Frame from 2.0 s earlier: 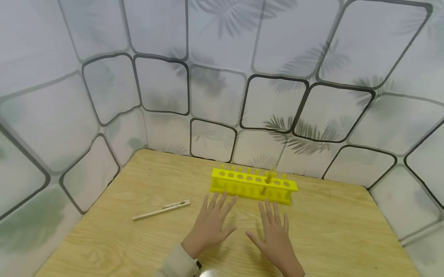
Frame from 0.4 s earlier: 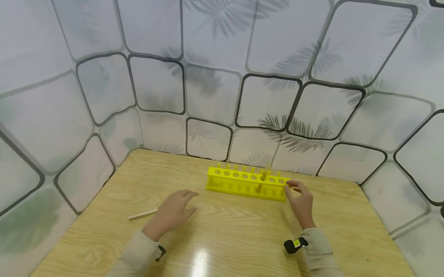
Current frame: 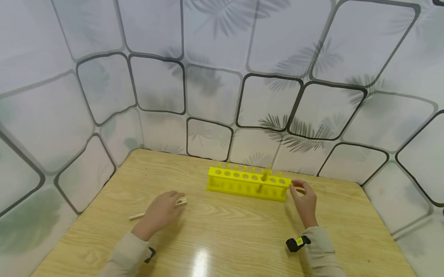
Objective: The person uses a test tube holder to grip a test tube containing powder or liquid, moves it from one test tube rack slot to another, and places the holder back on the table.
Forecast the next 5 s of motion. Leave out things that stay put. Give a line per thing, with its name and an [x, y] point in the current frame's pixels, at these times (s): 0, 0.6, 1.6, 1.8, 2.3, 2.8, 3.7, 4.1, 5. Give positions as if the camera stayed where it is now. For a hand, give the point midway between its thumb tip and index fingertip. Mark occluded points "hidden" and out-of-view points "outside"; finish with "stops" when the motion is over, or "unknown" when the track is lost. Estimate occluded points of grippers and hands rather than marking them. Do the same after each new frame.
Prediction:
wooden test tube holder: [160, 209] [160, 209] [160, 208] [160, 208] [160, 207] [161, 207] [174, 200] [177, 196] [186, 192]
left hand: [185, 201] [178, 203] [171, 204] [171, 204] [169, 204] [169, 206] [182, 199] [185, 194] [190, 195]
right hand: [291, 182] [294, 182] [283, 184] stops

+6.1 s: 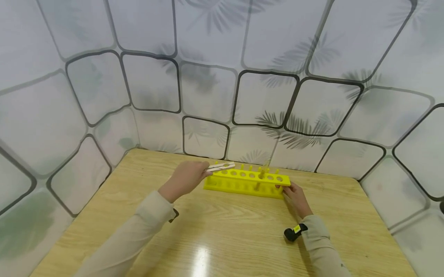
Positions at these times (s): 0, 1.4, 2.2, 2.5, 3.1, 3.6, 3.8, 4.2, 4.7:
wooden test tube holder: [206, 170] [225, 159] [232, 160] [236, 159] [242, 156] [249, 154] [250, 155] [250, 159] [249, 161]
left hand: [207, 175] [227, 164] [235, 165] [239, 164] [244, 161] [251, 159] [252, 161] [253, 164] [252, 167]

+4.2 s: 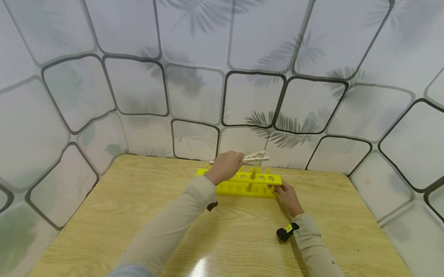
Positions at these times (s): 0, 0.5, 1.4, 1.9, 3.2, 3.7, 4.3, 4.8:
wooden test tube holder: [240, 160] [240, 162] [239, 165] [239, 168] [237, 173] stops
left hand: [243, 165] [243, 168] [242, 170] [242, 173] [240, 177] stops

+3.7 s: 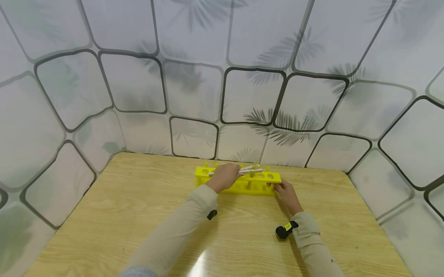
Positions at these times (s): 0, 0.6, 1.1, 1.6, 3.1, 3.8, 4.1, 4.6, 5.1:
wooden test tube holder: [237, 172] [237, 172] [236, 172] [236, 171] [237, 167] [238, 162] [239, 161] stops
glass test tube with brownish contents: [253, 172] [253, 172] [253, 172] [252, 172] [255, 169] [256, 164] [257, 162] stops
left hand: [240, 176] [240, 176] [239, 176] [238, 176] [240, 172] [240, 167] [242, 166] stops

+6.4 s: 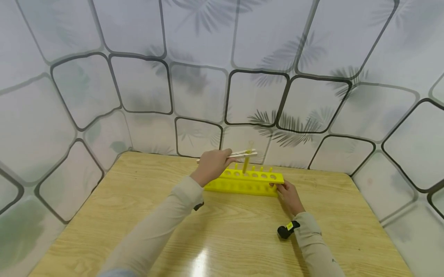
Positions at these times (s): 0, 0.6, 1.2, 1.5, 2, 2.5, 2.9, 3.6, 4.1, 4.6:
wooden test tube holder: [228, 156] [221, 158] [213, 158] [210, 158] [205, 157] [200, 158] [199, 158] [200, 163] [201, 168] [202, 170]
glass test tube with brownish contents: [248, 157] [241, 157] [232, 157] [230, 156] [225, 155] [221, 155] [219, 157] [219, 161] [219, 166] [219, 168]
left hand: [231, 161] [224, 161] [217, 162] [214, 162] [209, 161] [206, 160] [204, 161] [204, 167] [205, 171] [206, 173]

